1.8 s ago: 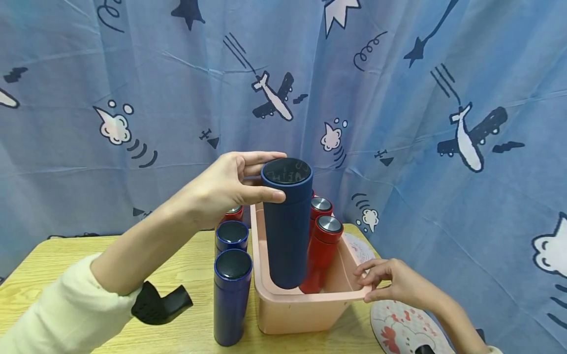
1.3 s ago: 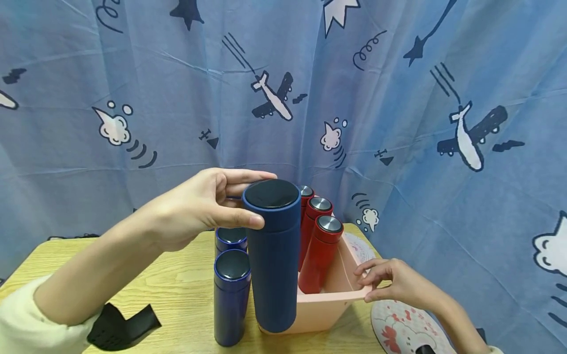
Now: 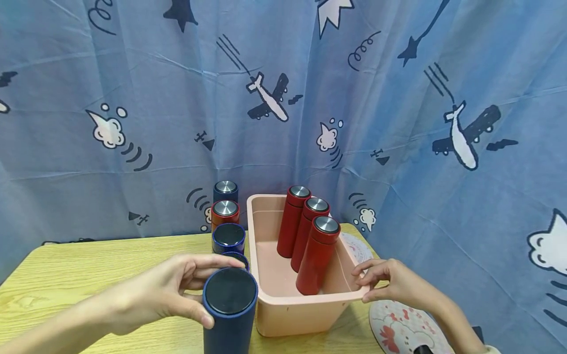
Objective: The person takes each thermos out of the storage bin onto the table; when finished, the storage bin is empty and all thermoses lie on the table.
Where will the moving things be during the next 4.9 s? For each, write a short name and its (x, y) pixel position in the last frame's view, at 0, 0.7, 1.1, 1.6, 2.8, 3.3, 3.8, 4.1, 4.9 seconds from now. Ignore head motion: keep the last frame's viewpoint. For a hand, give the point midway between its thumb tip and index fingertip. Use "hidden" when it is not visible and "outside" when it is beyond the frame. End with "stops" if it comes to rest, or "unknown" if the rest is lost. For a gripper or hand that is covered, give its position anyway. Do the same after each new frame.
matte dark blue thermos with black lid: (229, 320) (192, 323) (179, 312) (170, 297) (174, 244) (182, 231) (186, 226) (185, 227) (192, 223)
left hand: (242, 286) (201, 300) (183, 288) (172, 265) (179, 213) (188, 201) (190, 197) (186, 200) (193, 196)

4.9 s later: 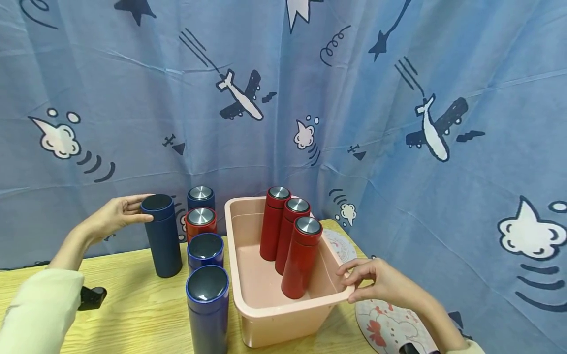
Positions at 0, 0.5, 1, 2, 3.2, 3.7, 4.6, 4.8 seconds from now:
left hand: (164, 205) (158, 205) (153, 203) (121, 214) (253, 292) (326, 280) (314, 230) (313, 228)

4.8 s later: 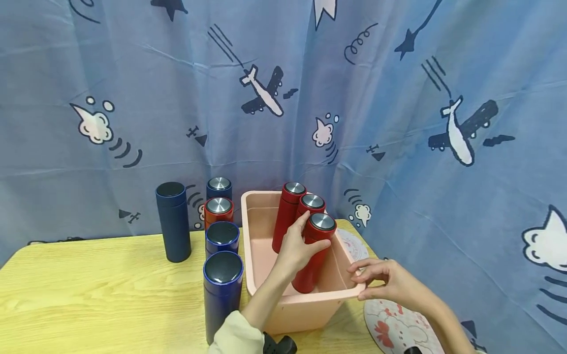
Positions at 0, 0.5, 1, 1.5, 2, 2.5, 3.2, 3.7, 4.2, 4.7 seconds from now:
red thermos with silver lid: (314, 256) (314, 257) (311, 259) (308, 261) (312, 265) (320, 269) (312, 263) (302, 244) (287, 225) (277, 246)
left hand: (328, 225) (327, 228) (323, 230) (324, 231) (329, 235) (335, 243) (327, 232) (313, 205) (298, 175) (287, 191)

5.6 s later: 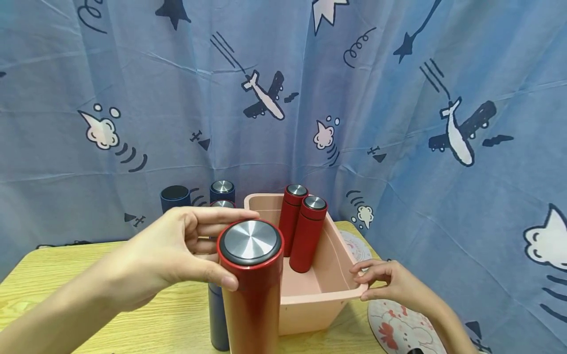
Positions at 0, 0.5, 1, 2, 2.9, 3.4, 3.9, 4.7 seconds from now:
red thermos with silver lid: (252, 292) (237, 314) (214, 329) hidden (146, 288) (150, 274) (160, 259) (174, 246)
left hand: (261, 248) (244, 286) (224, 310) unknown

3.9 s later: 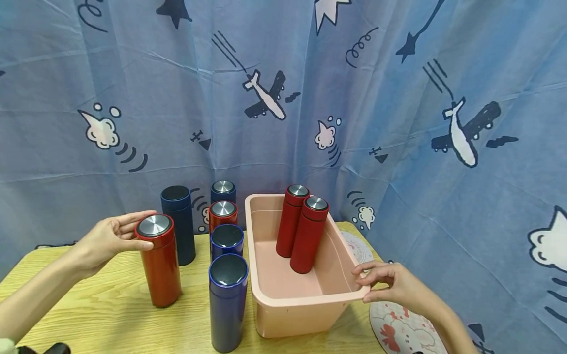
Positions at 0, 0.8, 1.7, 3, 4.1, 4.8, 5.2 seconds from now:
red thermos with silver lid: (160, 261) (174, 247) (179, 246) (176, 250) stops
left hand: (167, 228) (179, 217) (184, 216) (182, 219) (151, 218) (180, 244) (279, 296)

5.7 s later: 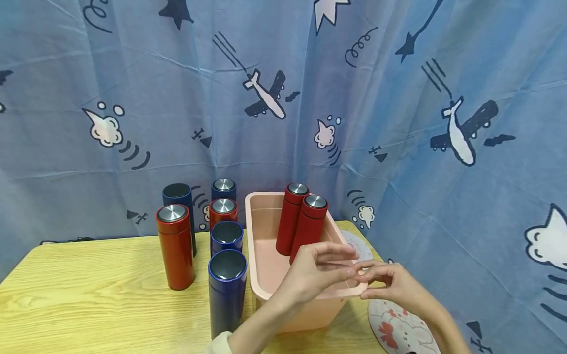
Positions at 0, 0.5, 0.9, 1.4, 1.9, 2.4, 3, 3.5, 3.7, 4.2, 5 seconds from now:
left hand: (364, 260) (361, 209) (339, 198) (323, 202) (322, 209) (322, 208) (339, 178) (332, 182) (333, 183) (334, 187) (337, 200)

